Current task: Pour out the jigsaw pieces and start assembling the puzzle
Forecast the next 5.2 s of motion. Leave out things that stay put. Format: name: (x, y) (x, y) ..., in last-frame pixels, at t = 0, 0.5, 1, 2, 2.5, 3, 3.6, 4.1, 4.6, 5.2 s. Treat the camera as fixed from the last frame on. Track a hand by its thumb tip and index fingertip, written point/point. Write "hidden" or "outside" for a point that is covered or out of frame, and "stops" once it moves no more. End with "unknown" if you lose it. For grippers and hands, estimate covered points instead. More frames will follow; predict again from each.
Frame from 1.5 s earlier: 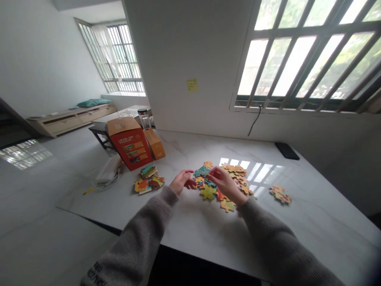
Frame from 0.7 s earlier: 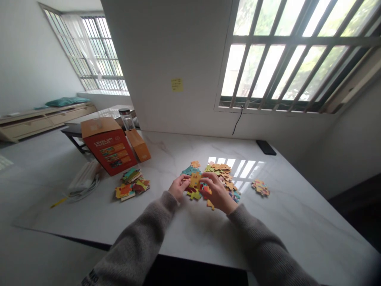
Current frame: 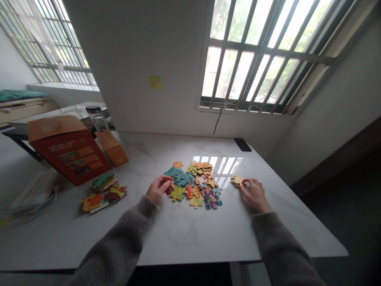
reddish-brown jigsaw piece: hidden hidden hidden (186, 177) (194, 177) (197, 173) (204, 171) (208, 172) (237, 181) (238, 182)
left hand: (172, 182)/(172, 181) (164, 178)/(164, 172) (180, 180)/(182, 172) (180, 175)/(178, 174) (178, 174)/(173, 173) (180, 178)/(175, 173) (176, 175)/(177, 172) (179, 177)/(176, 172) (179, 176)/(177, 172) (183, 176)/(180, 174)
right hand: (242, 186)/(243, 182) (205, 187)/(201, 185) (199, 184)/(195, 182) (191, 178)/(194, 178) (198, 174)/(200, 175) (199, 174)/(198, 172) (206, 170)/(208, 167) (211, 171)/(210, 167) (243, 176)/(242, 174) (192, 176)/(194, 182)

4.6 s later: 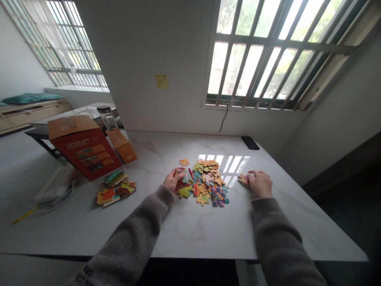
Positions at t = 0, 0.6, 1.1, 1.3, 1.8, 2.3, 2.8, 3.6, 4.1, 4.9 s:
pale green and red jigsaw piece: (185, 176) (190, 177) (196, 176) (192, 181) (193, 180) (178, 171) (157, 174) (121, 191) stops
red jigsaw piece with white window pattern: hidden hidden (188, 186) (186, 188) (192, 184) (198, 180) (196, 183) (191, 186) stops
left hand: (186, 173)/(183, 170) (190, 174)/(187, 172) (190, 177)/(188, 173) (191, 176)/(192, 176) (191, 173)/(191, 174) (184, 172)/(182, 170) (154, 175)/(155, 169) (147, 183)/(149, 179) (189, 179)/(186, 179) (192, 178)/(187, 182)
right hand: (251, 174)/(250, 173) (199, 174)/(201, 179) (203, 173)/(202, 178) (197, 175)/(198, 180) (194, 180)/(194, 169) (200, 177)/(200, 167) (200, 178)/(198, 170) (195, 180)/(196, 173) (197, 179)/(196, 175) (193, 183)/(195, 187)

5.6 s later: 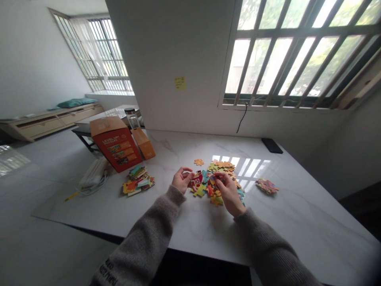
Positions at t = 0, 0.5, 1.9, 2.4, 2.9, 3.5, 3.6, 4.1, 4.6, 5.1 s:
red jigsaw piece with white window pattern: (196, 180) (190, 182) (143, 182) (143, 182) (143, 182) (143, 182) hidden hidden hidden hidden
red and purple jigsaw piece: (213, 181) (213, 181) (202, 179) (200, 175) (196, 179) (179, 182) (165, 178) (140, 175) (143, 180) (143, 180)
left hand: (195, 173)/(191, 172) (189, 177)/(189, 176) (206, 187)/(205, 175) (198, 175)/(196, 172) (200, 176)/(195, 175) (180, 181)/(178, 175) (167, 178)/(166, 173) (144, 175)/(144, 170) (207, 187)/(206, 173) (202, 182)/(198, 171)
right hand: (217, 178)/(216, 175) (216, 179)/(215, 175) (210, 181)/(209, 175) (208, 184)/(208, 177) (212, 182)/(211, 174) (212, 180)/(212, 174) (211, 180)/(212, 174) (210, 181)/(211, 174) (209, 182)/(209, 177) (215, 178)/(218, 185)

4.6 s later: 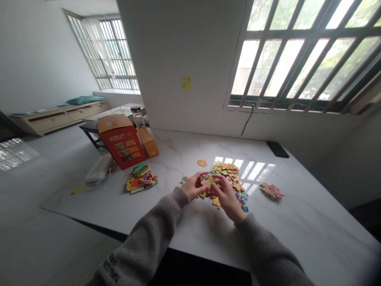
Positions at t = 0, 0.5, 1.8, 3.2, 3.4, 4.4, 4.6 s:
beige and lime jigsaw piece: (209, 181) (210, 178) (210, 186) (211, 187) (209, 190) (218, 181) (208, 185)
left hand: (210, 188)/(209, 174) (205, 183)/(202, 172) (206, 188)/(205, 184) (208, 186)/(208, 181) (205, 184)/(207, 176) (205, 187)/(207, 178) (206, 186)/(208, 179)
right hand: (213, 183)/(213, 178) (219, 180)/(221, 187) (217, 182)/(217, 185) (218, 182)/(220, 186) (214, 184)/(214, 183) (224, 179)/(222, 176) (216, 181)/(217, 183)

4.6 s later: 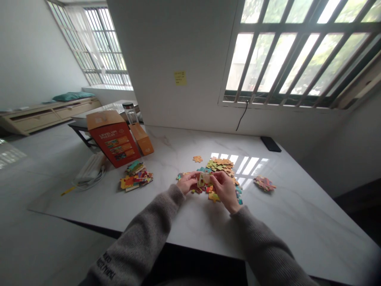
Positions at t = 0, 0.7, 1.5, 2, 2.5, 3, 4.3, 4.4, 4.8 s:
beige and lime jigsaw piece: (204, 180) (142, 170) stops
orange-yellow jigsaw piece: hidden (184, 178) (186, 178) (185, 169) (211, 176) (211, 172) (223, 177) (218, 176) (209, 181)
navy and red jigsaw piece: hidden hidden hidden (189, 172) (194, 171) (196, 172) (197, 177) (197, 179) (196, 183)
left hand: (202, 181)/(203, 175) (143, 167)/(140, 164) (187, 183)/(187, 171) (190, 174)/(187, 172) (194, 168)/(194, 174) (197, 172)/(196, 174) (198, 175)/(199, 174) (199, 175)/(200, 174) (202, 179)/(203, 177)
right hand: (211, 176)/(213, 178) (208, 181)/(205, 179) (211, 180)/(208, 178) (209, 180)/(206, 177) (215, 174)/(212, 170) (216, 174)/(215, 166) (225, 171)/(224, 169) (222, 172)/(222, 170) (212, 180)/(210, 174)

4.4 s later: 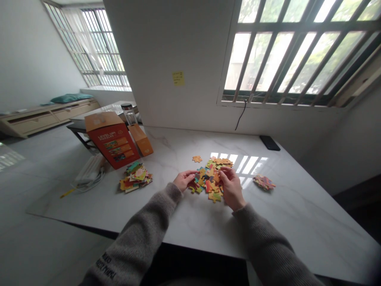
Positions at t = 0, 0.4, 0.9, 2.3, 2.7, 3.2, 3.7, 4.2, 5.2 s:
orange-yellow jigsaw piece: (217, 176) (208, 180) (263, 180) stops
navy and red jigsaw piece: (196, 179) (195, 183) (193, 181) (191, 168) (188, 170) (189, 171) (190, 174) (189, 173) (132, 166)
red-orange jigsaw piece with lime back: (197, 186) (197, 186) (197, 186) (197, 186) (196, 184) (205, 177) (212, 172) stops
left hand: (198, 175)/(199, 174) (201, 179)/(203, 177) (197, 176)/(198, 175) (190, 165)/(196, 161) (188, 166)/(193, 164) (189, 168)/(192, 165) (191, 172)/(195, 170) (191, 171)/(191, 169) (138, 165)/(139, 163)
right hand: (221, 171)/(221, 170) (211, 179)/(209, 173) (270, 175)/(269, 174) (228, 175)/(223, 171) (199, 189)/(198, 182) (209, 173)/(207, 177) (218, 171)/(215, 167) (216, 171)/(214, 168) (214, 173)/(211, 170)

